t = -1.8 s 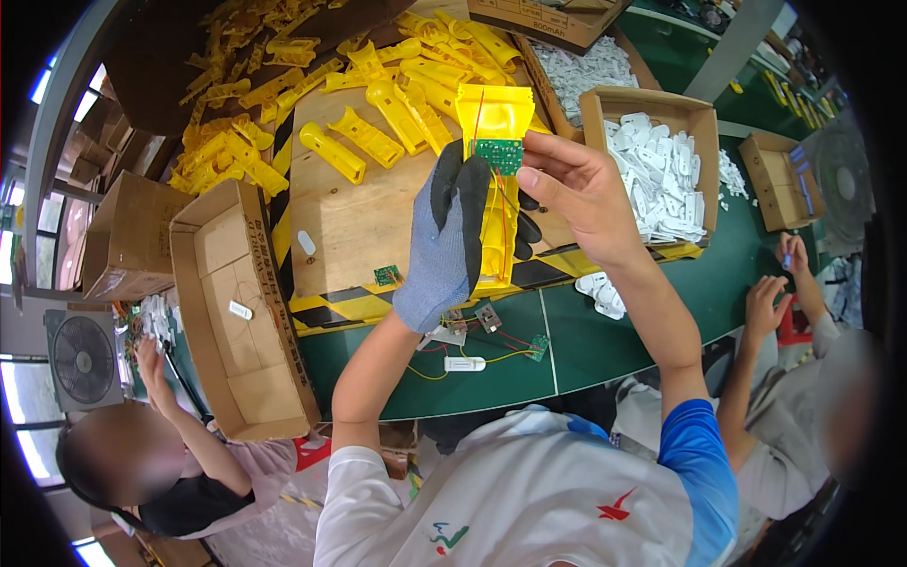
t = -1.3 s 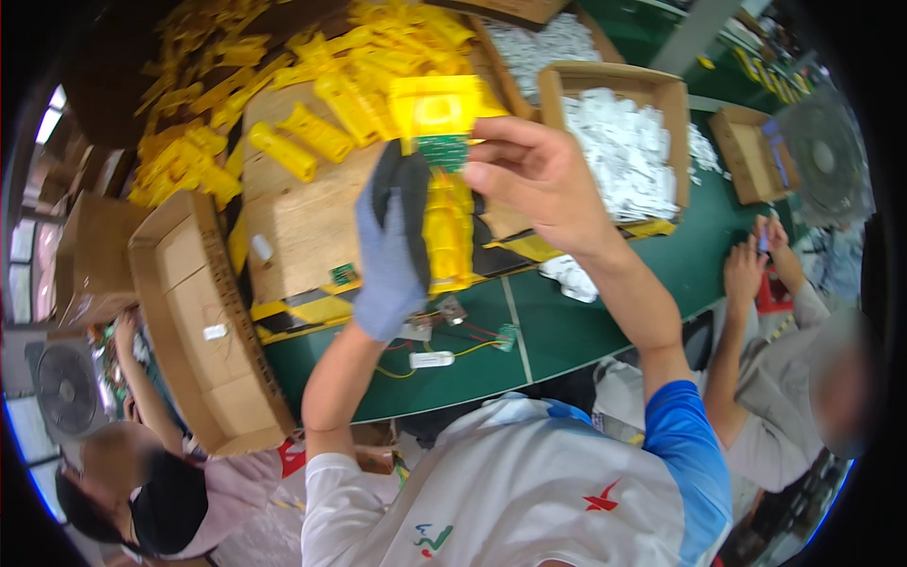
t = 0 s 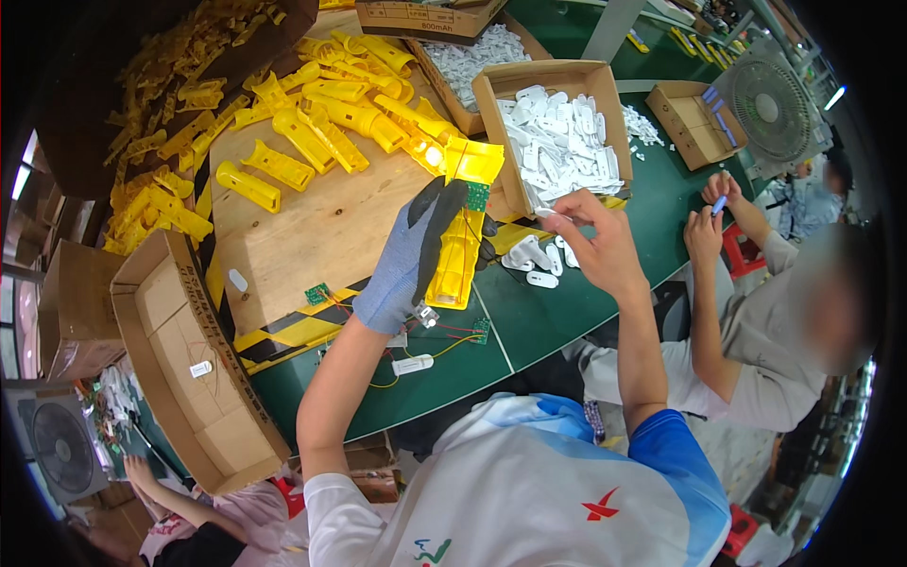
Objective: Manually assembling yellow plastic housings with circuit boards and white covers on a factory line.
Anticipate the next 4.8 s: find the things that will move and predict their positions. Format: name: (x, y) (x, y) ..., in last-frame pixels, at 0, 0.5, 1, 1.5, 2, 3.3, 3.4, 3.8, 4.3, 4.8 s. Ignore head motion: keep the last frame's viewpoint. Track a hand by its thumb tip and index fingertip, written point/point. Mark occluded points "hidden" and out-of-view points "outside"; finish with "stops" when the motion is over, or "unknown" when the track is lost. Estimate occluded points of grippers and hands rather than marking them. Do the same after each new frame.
yellow plastic housing: (462, 221) (480, 222) (465, 201) (452, 172) (438, 166) (417, 189) (412, 194) (403, 180) (398, 173) (426, 187)
green circuit board with wires: (476, 196) (491, 211) (468, 206) (456, 196) (450, 197) (417, 165) (416, 170) (414, 173) (414, 176) (436, 187)
small white plastic cover: (546, 213) (523, 222) (508, 205) (485, 196) (473, 198) (440, 166) (439, 168) (436, 162) (430, 165) (446, 183)
left hand: (458, 189)/(476, 197) (482, 208)/(478, 199) (477, 210)/(461, 172) (460, 207)/(466, 166) (454, 212)/(451, 176) (410, 186)/(400, 161) (414, 192)/(395, 157) (403, 199)/(381, 152) (399, 189)/(374, 138) (402, 177)/(383, 124)
right hand: (551, 224)/(554, 216) (502, 237)/(503, 236) (497, 227)/(504, 182) (471, 226)/(477, 177) (468, 226)/(474, 177) (468, 213)/(473, 172) (454, 219)/(462, 194) (428, 210)/(434, 190) (419, 220)/(429, 203) (473, 161)/(475, 148)

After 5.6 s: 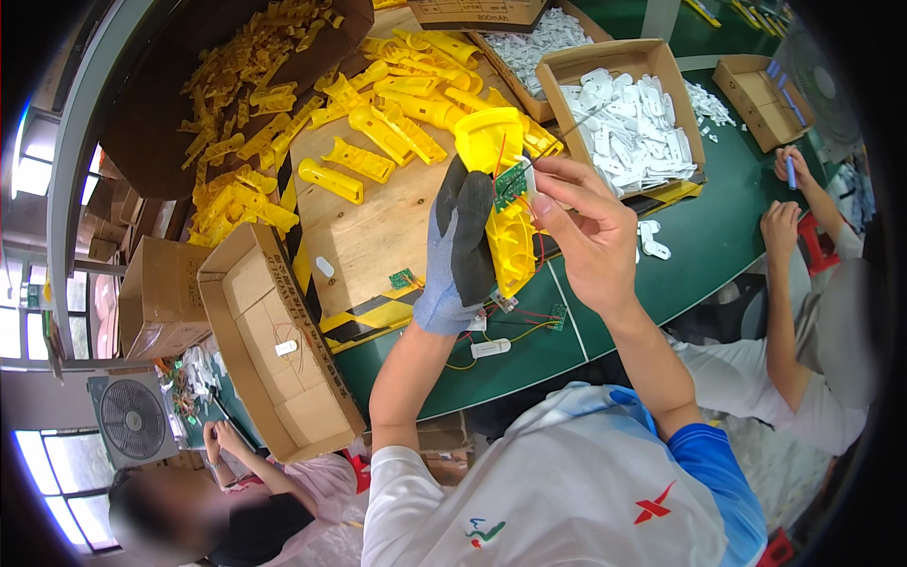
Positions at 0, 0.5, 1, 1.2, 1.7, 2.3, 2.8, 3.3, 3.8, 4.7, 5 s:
yellow plastic housing: (503, 206) (591, 226) (711, 210) (808, 252) stops
green circuit board with wires: (510, 184) (611, 210) (719, 203) (704, 215) hidden hidden hidden hidden hidden hidden hidden
small white plastic cover: (530, 179) (634, 205) hidden hidden hidden hidden hidden hidden hidden hidden hidden
yellow plastic housing: (360, 160) (360, 160) (360, 160) (354, 176) (349, 167) (346, 153) (388, 91) (407, 71) (400, 143) (287, 186) (287, 182)
green circuit board with wires: (557, 318) (557, 318) (557, 318) (557, 318) (617, 310) (570, 298) (527, 208) (495, 219) (531, 189) (506, 164) (479, 152)
yellow plastic housing: (330, 179) (330, 179) (330, 179) (332, 191) (330, 189) (347, 151) stops
left hand: (474, 177)/(493, 148) (575, 239)/(553, 171) (430, 175)/(407, 151) (412, 188)/(398, 160) (388, 184)/(366, 174) (373, 195)/(357, 170) (422, 194)/(412, 157) (451, 171)/(420, 129) (464, 178)/(439, 145) (329, 165)/(310, 150) (331, 160)/(284, 150)
right hand: (538, 203)/(529, 171) (616, 241)/(629, 196) (713, 209)/(729, 188) (573, 315)/(569, 287) (614, 316)/(608, 295) (552, 302)/(551, 287) (496, 177)/(490, 162) (461, 164)/(460, 138) (488, 165)/(485, 151) (476, 185)/(459, 143) (489, 177)/(469, 135)

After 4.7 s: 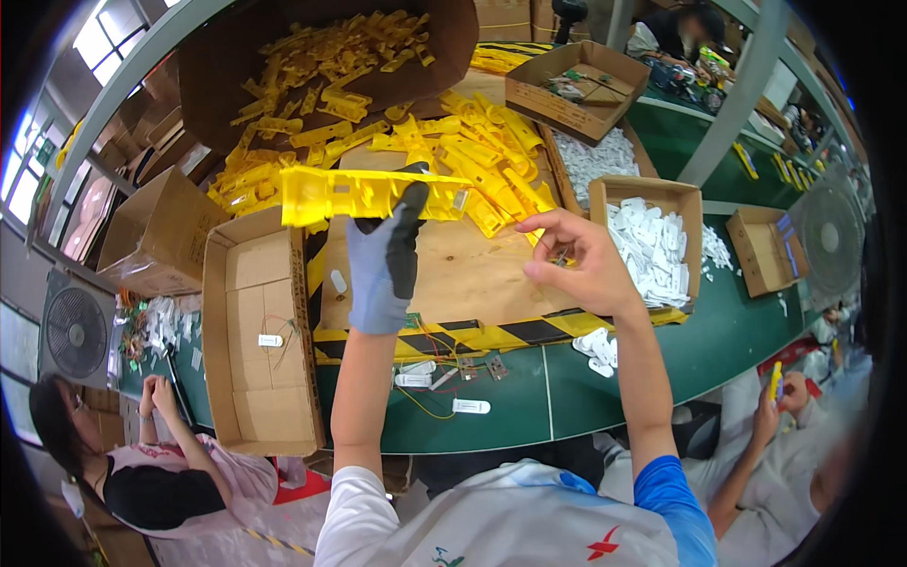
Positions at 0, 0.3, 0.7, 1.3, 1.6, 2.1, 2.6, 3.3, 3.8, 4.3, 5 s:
yellow plastic housing: (371, 196) (369, 193) (477, 207) (495, 218) (506, 233) (506, 240) (507, 242) (515, 243) (509, 244) (518, 252) (500, 239)
green circuit board with wires: (561, 255) (545, 241) (524, 235) (517, 237) (531, 255) (517, 227) (517, 222) (516, 227) (512, 206) (532, 222) (508, 227)
small white plastic cover: hidden hidden hidden hidden hidden hidden hidden hidden (627, 353) (623, 347) (527, 244)
left hand: (416, 196)/(400, 173) (417, 192)/(378, 161) (489, 243)/(462, 187) (507, 241)/(497, 220) (522, 252)/(512, 231) (484, 218)/(514, 226) (479, 209)/(519, 231) (506, 231)/(516, 231) (512, 215)/(498, 174) (523, 228)/(529, 207) (505, 230)/(503, 202)
right hand: (529, 262)/(527, 224) (543, 261)/(539, 221) (544, 224)/(525, 219) (537, 233)/(528, 228) (550, 258)/(542, 247) (538, 231)/(533, 223) (538, 226)/(532, 220) (537, 226)/(545, 235) (615, 355)/(624, 349) (611, 330)/(611, 340) (534, 239)/(539, 242)

